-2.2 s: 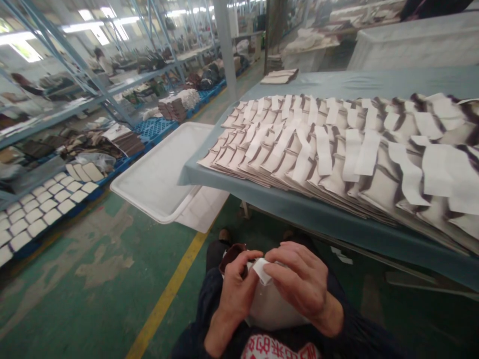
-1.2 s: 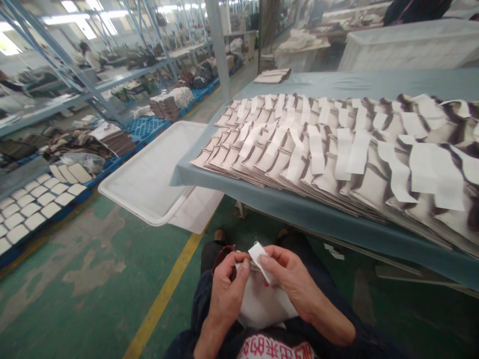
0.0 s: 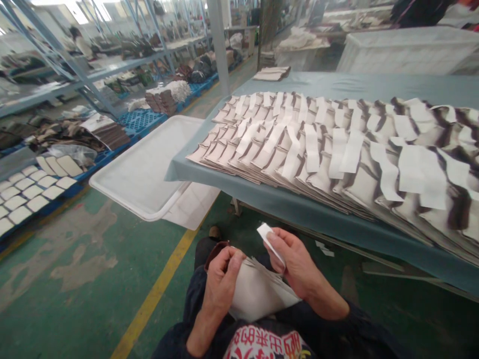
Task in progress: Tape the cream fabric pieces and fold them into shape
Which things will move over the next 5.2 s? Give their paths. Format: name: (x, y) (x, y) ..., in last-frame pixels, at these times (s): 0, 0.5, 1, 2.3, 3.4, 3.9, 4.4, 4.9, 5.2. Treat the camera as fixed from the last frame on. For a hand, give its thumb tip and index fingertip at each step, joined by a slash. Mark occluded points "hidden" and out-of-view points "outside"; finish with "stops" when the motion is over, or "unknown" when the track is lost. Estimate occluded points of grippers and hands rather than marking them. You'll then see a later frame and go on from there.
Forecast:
cream fabric piece with brown lining: (254, 291) (255, 290) (257, 298) (256, 294) (259, 293) (250, 296) (245, 295) (242, 287) (235, 258)
white tape strip: (269, 241) (286, 263) (273, 277) (280, 269) (265, 257) (258, 265) (264, 254) (271, 251) (286, 237)
left hand: (240, 254)/(243, 266) (234, 243)/(253, 252) (262, 279)/(276, 261) (245, 255)/(244, 269) (249, 266)/(242, 252) (242, 267)/(243, 274) (225, 283)/(235, 269) (208, 276)/(223, 260) (197, 255)/(214, 238)
right hand: (266, 234)/(266, 245) (276, 224)/(274, 227) (272, 233)/(277, 248) (292, 234)/(297, 252) (265, 252)/(264, 260) (258, 260)/(258, 269) (265, 252)/(263, 255) (273, 245)/(271, 245) (288, 235)/(286, 236)

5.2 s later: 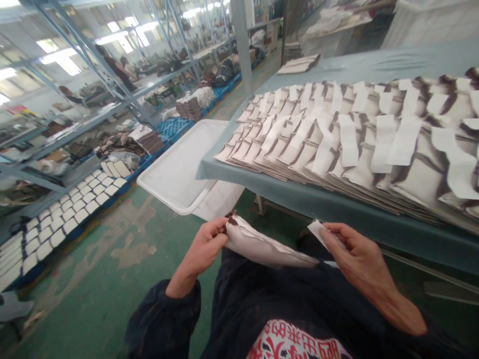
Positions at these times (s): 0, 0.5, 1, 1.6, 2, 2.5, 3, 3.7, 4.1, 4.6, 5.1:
cream fabric piece with brown lining: (263, 249) (247, 225) (257, 270) (262, 259) (267, 265) (266, 266) (268, 267) (272, 271) (272, 275) (270, 274) (269, 273)
white tape strip: (318, 233) (310, 242) (295, 258) (264, 238) (263, 239) (264, 243) (270, 248) (279, 259) (281, 264) (278, 262) (269, 258)
left hand: (228, 242)/(243, 229) (219, 224)/(228, 214) (249, 297)/(267, 293) (251, 261)/(268, 250) (253, 261)/(270, 250) (256, 260)/(270, 249) (257, 258)/(270, 246) (257, 260)/(270, 249) (257, 261)/(272, 250) (255, 261)/(270, 250) (261, 260)/(271, 249)
right hand: (321, 231)/(318, 232) (314, 241)/(309, 242) (300, 258)/(296, 259) (279, 243)/(270, 242) (277, 253)/(266, 246) (278, 264)/(264, 251) (271, 246)/(269, 243) (266, 245)/(272, 251) (263, 245)/(270, 251) stops

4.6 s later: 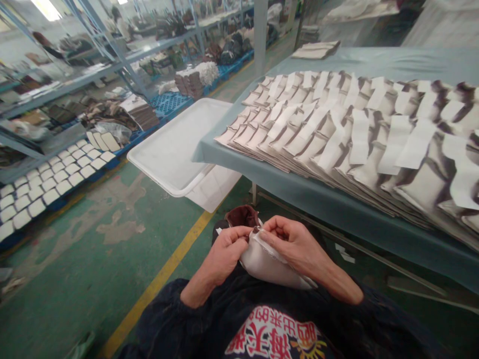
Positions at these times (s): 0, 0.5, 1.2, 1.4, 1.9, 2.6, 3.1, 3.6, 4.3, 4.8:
cream fabric piece with brown lining: (263, 261) (262, 260) (260, 258) (260, 258) (255, 255) (255, 258) (257, 262) (256, 264) (259, 263) (259, 252)
white tape strip: (272, 251) (264, 246) (262, 244) (262, 245) (260, 255) (260, 259) (260, 259) stops
left hand: (250, 248)/(265, 239) (256, 248)/(266, 238) (262, 242)/(265, 244) (261, 242)/(262, 245) (254, 247)/(256, 249) (253, 252)/(256, 255) (254, 259)/(262, 258) (257, 260)/(262, 257) (260, 255)/(264, 257) (264, 255)/(264, 263)
right hand: (258, 232)/(263, 240) (260, 234)/(263, 241) (261, 236)/(263, 243) (261, 236)/(263, 243) (259, 243)/(260, 250) (261, 249)/(263, 255) (261, 248)/(262, 252) (260, 247)/(262, 253) (264, 244)/(265, 253) (266, 244)/(263, 254)

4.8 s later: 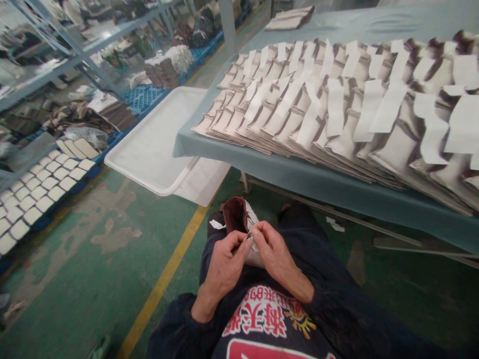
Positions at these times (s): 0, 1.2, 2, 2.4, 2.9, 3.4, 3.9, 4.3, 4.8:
cream fabric piece with brown lining: (247, 237) (232, 238) (231, 262) (239, 255) (240, 261) (238, 256) (244, 262) (246, 265) (246, 269)
white tape strip: (252, 242) (246, 244) (248, 270) (246, 276) (255, 276) (252, 273) (257, 279) (260, 285) (263, 287)
left hand: (252, 240)/(253, 247) (224, 218)/(223, 227) (236, 234)/(229, 243) (241, 247)/(234, 247) (248, 250)/(237, 251) (244, 235)/(240, 240) (238, 250)/(250, 248) (242, 254)/(253, 250) (242, 249)/(240, 257)
right hand: (252, 229)/(252, 239) (245, 251)/(249, 250) (231, 261)/(234, 222) (238, 247)/(259, 246) (247, 248)/(263, 245) (243, 245)/(264, 243) (247, 227)/(263, 248) (249, 241)/(265, 252) (257, 247)/(271, 261)

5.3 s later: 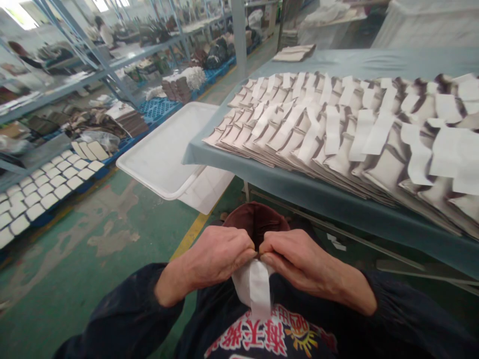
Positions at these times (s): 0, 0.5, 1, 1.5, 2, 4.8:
cream fabric piece with brown lining: (249, 267) (255, 275) (252, 262) (257, 261) (237, 281) hidden
white tape strip: (260, 288) (272, 291) (258, 285) (258, 299) (253, 282) hidden
cream fabric piece with brown lining: (215, 136) (215, 136) (215, 136) (215, 136) (215, 136) (205, 125)
left hand: (253, 255)/(244, 260) (264, 248)/(249, 266) (249, 240)/(239, 252) (257, 265)/(233, 276) (249, 245)/(230, 256) (194, 137)/(195, 143)
right hand: (265, 256)/(270, 269) (266, 254)/(274, 262) (261, 243)/(265, 253) (257, 260)/(265, 266) (248, 240)/(263, 248) (235, 143)/(235, 146)

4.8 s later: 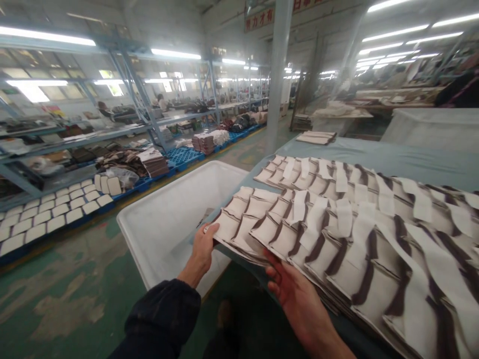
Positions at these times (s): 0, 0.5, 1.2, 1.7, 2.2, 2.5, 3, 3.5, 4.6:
cream fabric piece with brown lining: (238, 225) (171, 243) outside outside outside outside hidden hidden hidden
left hand: (218, 224)/(217, 229) (135, 228)/(131, 228) outside outside outside unknown
right hand: (279, 260)/(273, 253) (280, 244)/(272, 243) outside unknown

